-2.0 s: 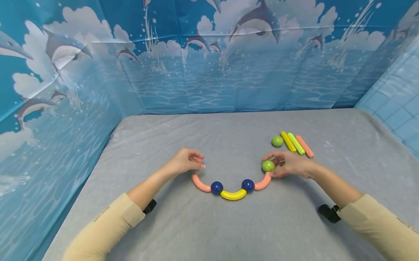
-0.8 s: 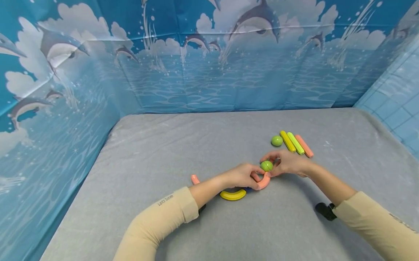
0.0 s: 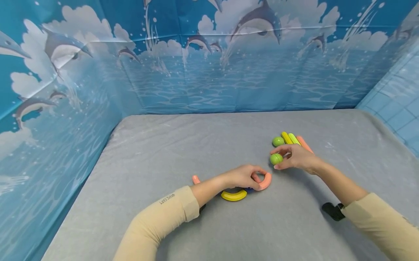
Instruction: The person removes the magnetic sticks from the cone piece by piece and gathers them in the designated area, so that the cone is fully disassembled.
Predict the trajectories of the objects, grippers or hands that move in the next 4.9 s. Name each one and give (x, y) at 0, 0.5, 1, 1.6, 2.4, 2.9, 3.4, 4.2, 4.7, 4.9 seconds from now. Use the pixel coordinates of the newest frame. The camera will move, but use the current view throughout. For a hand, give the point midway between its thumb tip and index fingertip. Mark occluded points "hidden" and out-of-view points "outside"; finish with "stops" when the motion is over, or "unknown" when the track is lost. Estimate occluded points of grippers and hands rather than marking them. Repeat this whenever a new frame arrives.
green magnetic ball: (276, 159) (287, 151) stops
left hand: (271, 181) (271, 182) (271, 182) (271, 182) (258, 186) (257, 188) stops
right hand: (279, 161) (290, 153) (290, 153) (289, 154) (291, 152) (269, 174) (263, 188) (263, 188) (265, 180) (265, 174)

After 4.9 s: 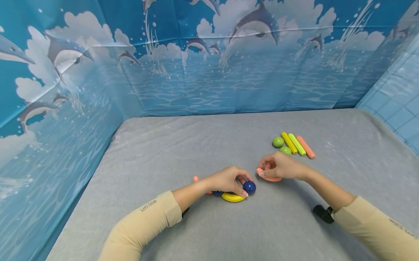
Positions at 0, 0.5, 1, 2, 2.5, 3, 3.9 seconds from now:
pink curved magnetic stick: (268, 178) (266, 163) (264, 151) (263, 149) stops
left hand: (257, 190) (257, 190) (257, 189) (257, 189) (257, 189) (247, 188) (240, 198)
right hand: (265, 174) (265, 156) (266, 145) (266, 143) (267, 140) (264, 149) (250, 190)

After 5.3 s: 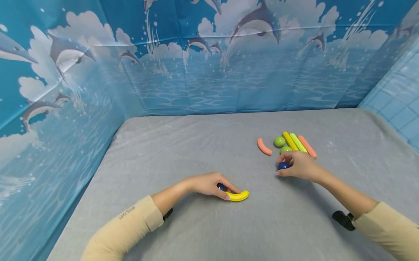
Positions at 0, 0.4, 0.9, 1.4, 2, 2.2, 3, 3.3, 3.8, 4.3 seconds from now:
dark blue magnetic ball: (283, 167) (294, 161) stops
left hand: (241, 197) (241, 197) (241, 197) (241, 197) (241, 196) (241, 194) (224, 190) (226, 190) stops
right hand: (283, 170) (294, 164) (293, 163) (294, 163) (295, 162) (296, 161) (269, 167) (250, 181) (238, 194) (237, 197)

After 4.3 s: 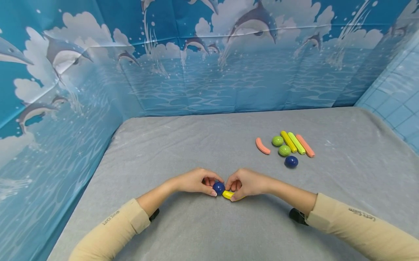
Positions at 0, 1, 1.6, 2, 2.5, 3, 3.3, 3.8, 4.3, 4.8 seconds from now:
yellow curved magnetic stick: (230, 196) (231, 194) (245, 170) (253, 159) (257, 155) stops
left hand: (226, 189) (227, 190) (227, 190) (227, 190) (227, 190) (227, 189) (227, 188) (218, 187) (216, 191) (217, 193)
right hand: (236, 197) (236, 197) (247, 170) (255, 156) (258, 151) (259, 150) (260, 150) (250, 155) (225, 181) (222, 187)

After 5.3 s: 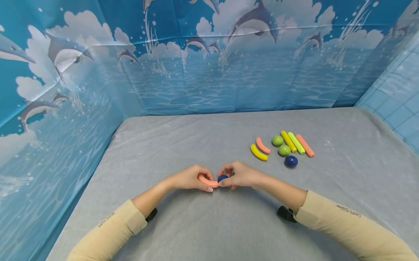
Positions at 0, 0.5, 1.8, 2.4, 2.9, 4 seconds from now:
dark blue magnetic ball: (223, 180) (227, 170) (234, 165) (241, 164) (253, 163) (295, 168)
pink curved magnetic stick: (207, 182) (209, 168) (217, 156) (225, 155) (222, 151) (244, 150)
left hand: (220, 188) (219, 165) (225, 148) (233, 148) (231, 145) (253, 144)
right hand: (225, 182) (229, 169) (234, 160) (240, 161) (252, 160) (295, 168)

